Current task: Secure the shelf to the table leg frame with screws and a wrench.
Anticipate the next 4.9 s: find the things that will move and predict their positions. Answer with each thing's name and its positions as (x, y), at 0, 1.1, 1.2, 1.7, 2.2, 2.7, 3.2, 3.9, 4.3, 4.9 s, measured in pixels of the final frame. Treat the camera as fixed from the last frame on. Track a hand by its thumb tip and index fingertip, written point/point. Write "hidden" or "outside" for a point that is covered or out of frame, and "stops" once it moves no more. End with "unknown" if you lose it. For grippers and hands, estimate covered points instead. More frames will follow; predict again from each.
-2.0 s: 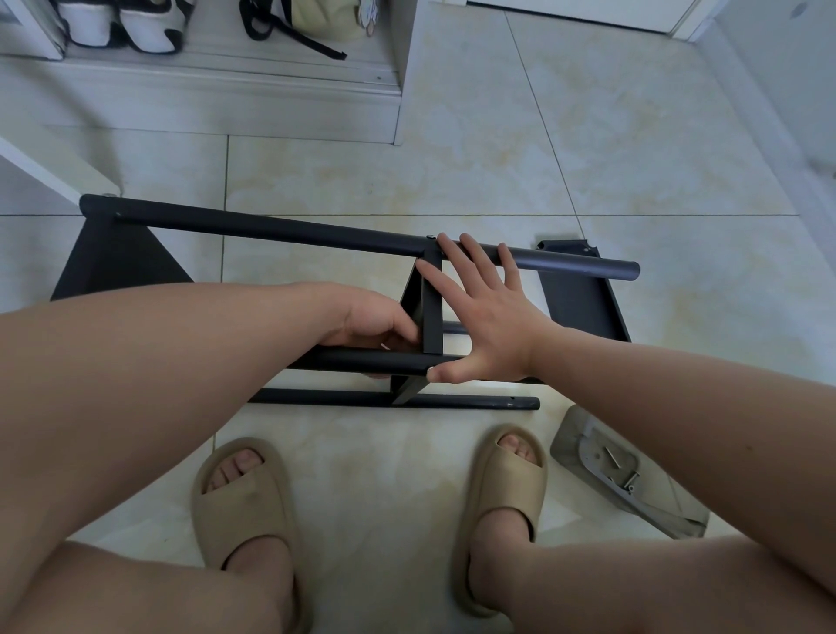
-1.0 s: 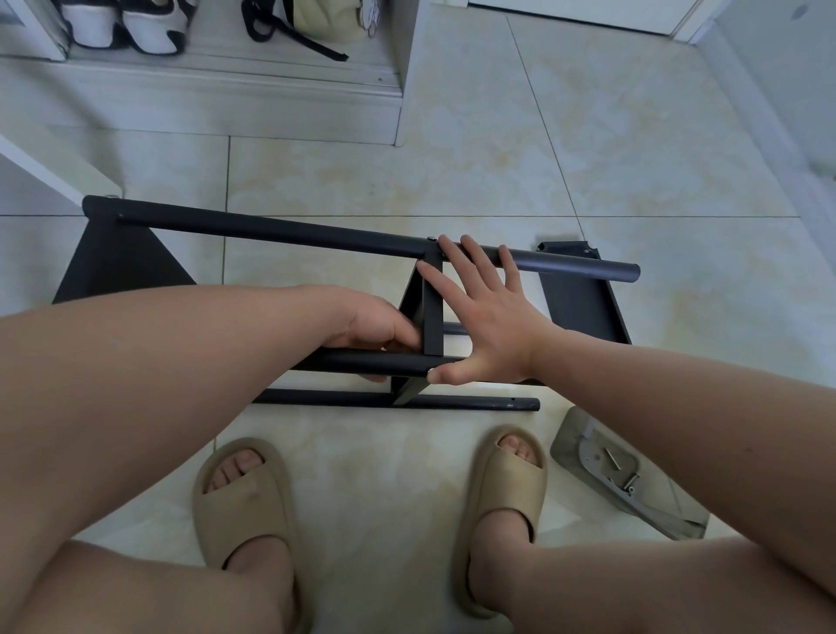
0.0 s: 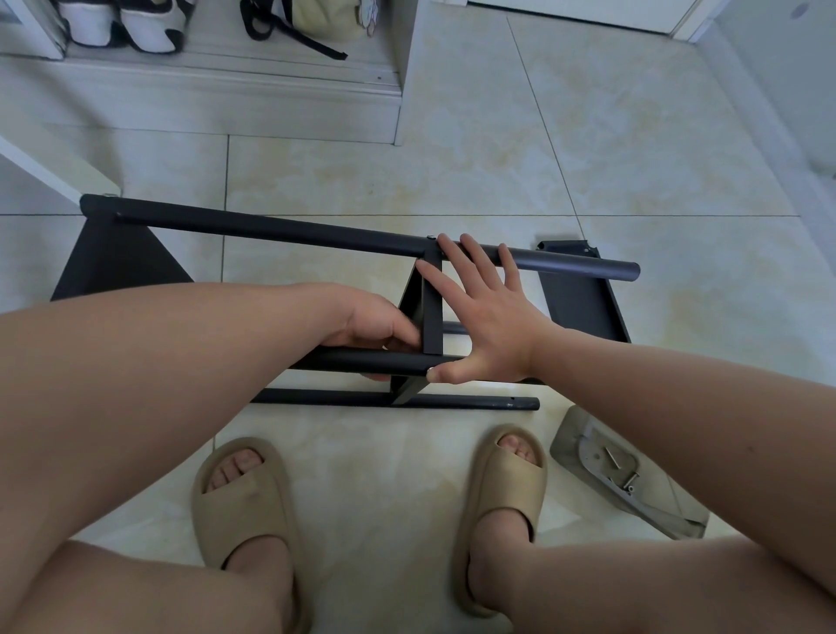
black metal table frame with shelves: (422, 316) (422, 316) (423, 316) (417, 327) (427, 344) (414, 321) (391, 308) (390, 296) stops
left hand: (422, 352)/(426, 363) (416, 353)/(422, 363) (413, 353)/(423, 361) (390, 350)/(345, 388) (394, 297)/(358, 293) (369, 219)/(354, 211) (334, 219)/(322, 217) (519, 319)/(510, 281) (575, 422)/(585, 401) (586, 456)/(595, 448)
right hand: (423, 372)/(421, 261) (423, 372)/(422, 261) (423, 372)/(422, 261) (426, 384)/(428, 266) (524, 289)/(499, 270) (466, 245)/(461, 205) (401, 239)/(413, 203) (575, 355)/(581, 298) (654, 452)/(633, 435) (583, 454)/(584, 444)

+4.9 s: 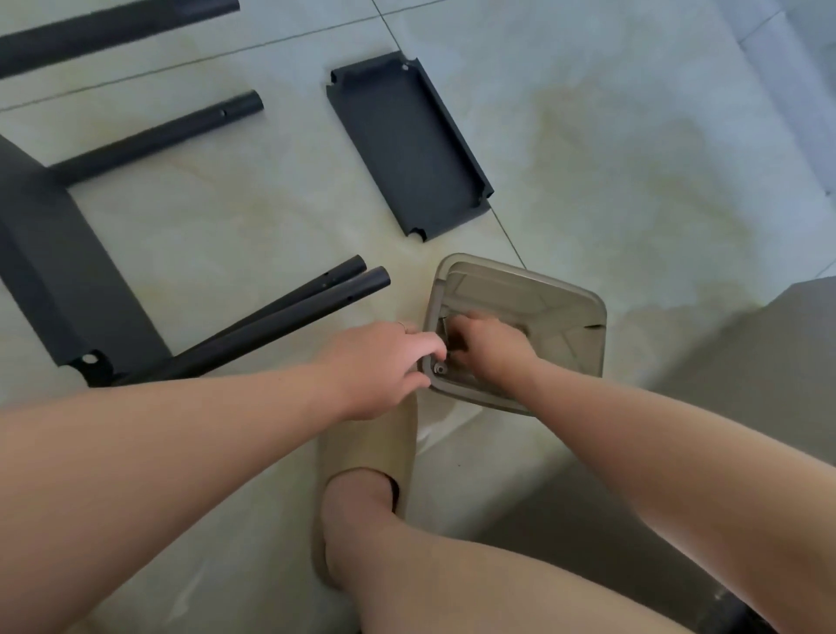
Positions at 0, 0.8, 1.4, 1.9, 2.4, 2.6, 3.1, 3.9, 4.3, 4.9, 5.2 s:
black metal table frame with shelves: (59, 268) (59, 268) (59, 268) (45, 268) (40, 268) (35, 269) (23, 266) (16, 262) (18, 261) (29, 235) (30, 233)
silver screw: hidden (391, 286) (53, 377) (77, 412) (84, 419) (70, 422) (59, 414) (56, 419) (46, 425) (54, 398) (57, 390)
left hand: (430, 371)/(445, 353) (295, 287)/(309, 269) (50, 378)/(62, 373) (98, 403)/(105, 415) (85, 401)/(91, 405) (75, 403)/(86, 403) (55, 404)/(65, 412) (54, 407)/(60, 416) (53, 409)/(60, 425) (75, 324)/(80, 369) (69, 319)/(77, 364)
right hand: (454, 352)/(457, 337) (408, 284)/(383, 274) (92, 361)/(80, 366) (127, 404)/(114, 405) (126, 419)/(130, 415) (112, 426)/(121, 419) (91, 422)/(98, 422) (79, 419)/(116, 415) (35, 424)/(126, 374) (38, 394)/(128, 356) (46, 384)/(129, 351)

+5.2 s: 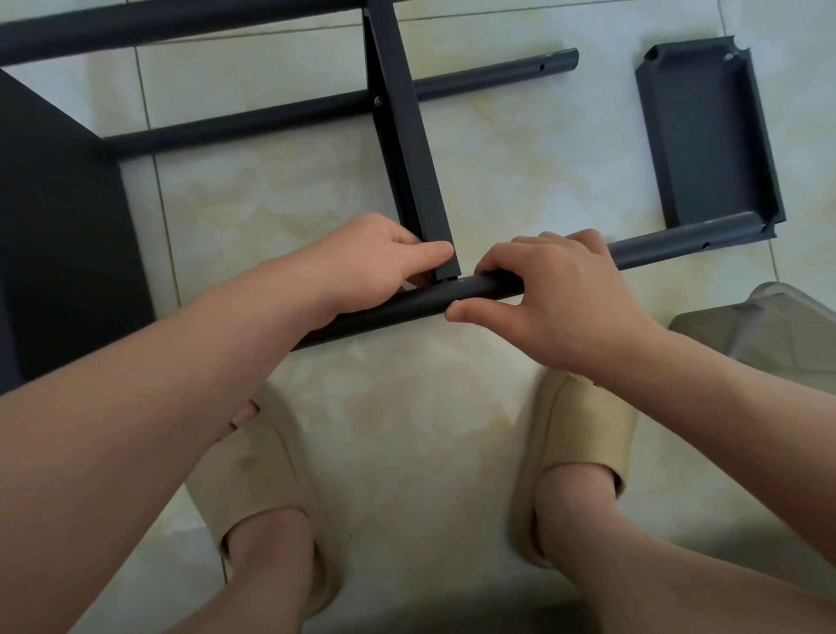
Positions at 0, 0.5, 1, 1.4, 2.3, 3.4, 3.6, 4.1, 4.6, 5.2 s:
black metal table frame with shelves: (406, 150) (400, 144) (398, 134) (398, 134) (398, 134) (398, 134) (398, 134) (410, 164) (390, 126) (374, 120)
small silver nut: hidden hidden hidden hidden hidden (782, 276) (712, 195) hidden hidden hidden
left hand: (451, 243)/(437, 283) (447, 240)/(421, 272) (503, 207)/(449, 160) (772, 336)/(729, 285) (715, 376)/(715, 375) (704, 216)/(711, 280) (665, 146)/(692, 196) (383, 117)/(393, 151) (414, 189)/(391, 234) (372, 220)/(371, 240)
right hand: (444, 298)/(481, 287) (437, 299)/(481, 278) (599, 330)/(606, 222) (796, 388)/(809, 318) (689, 399)/(678, 386) (776, 289)/(802, 272) (712, 221)/(729, 186) (451, 291)/(467, 266) (409, 280)/(455, 259) (380, 270)/(361, 127)

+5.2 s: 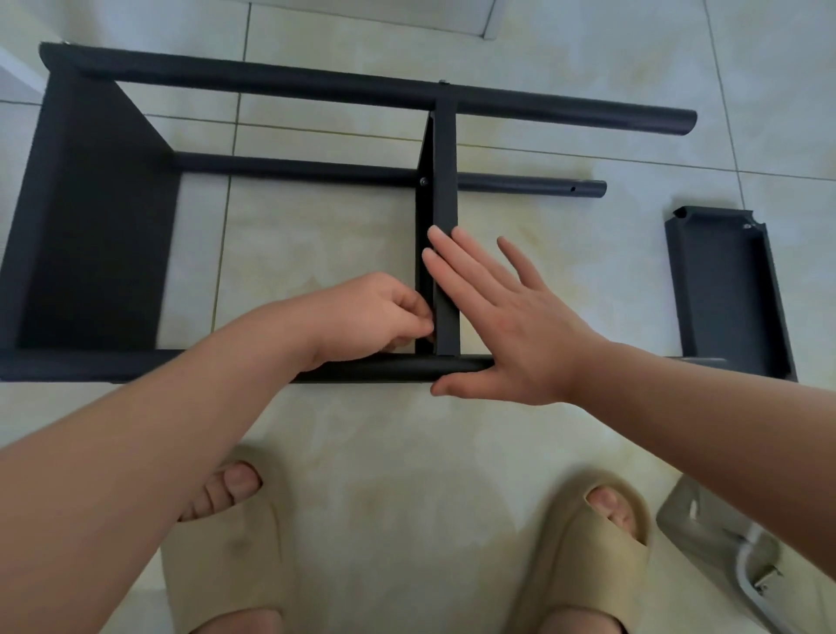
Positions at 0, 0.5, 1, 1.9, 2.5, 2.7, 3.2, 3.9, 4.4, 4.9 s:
left hand: (425, 328)/(422, 347) (394, 337)/(429, 325) (430, 327)/(442, 328) (419, 344)/(434, 350) (430, 350)/(448, 358) (433, 347)/(446, 360) (438, 347)/(445, 357) (432, 351)/(441, 357) stops

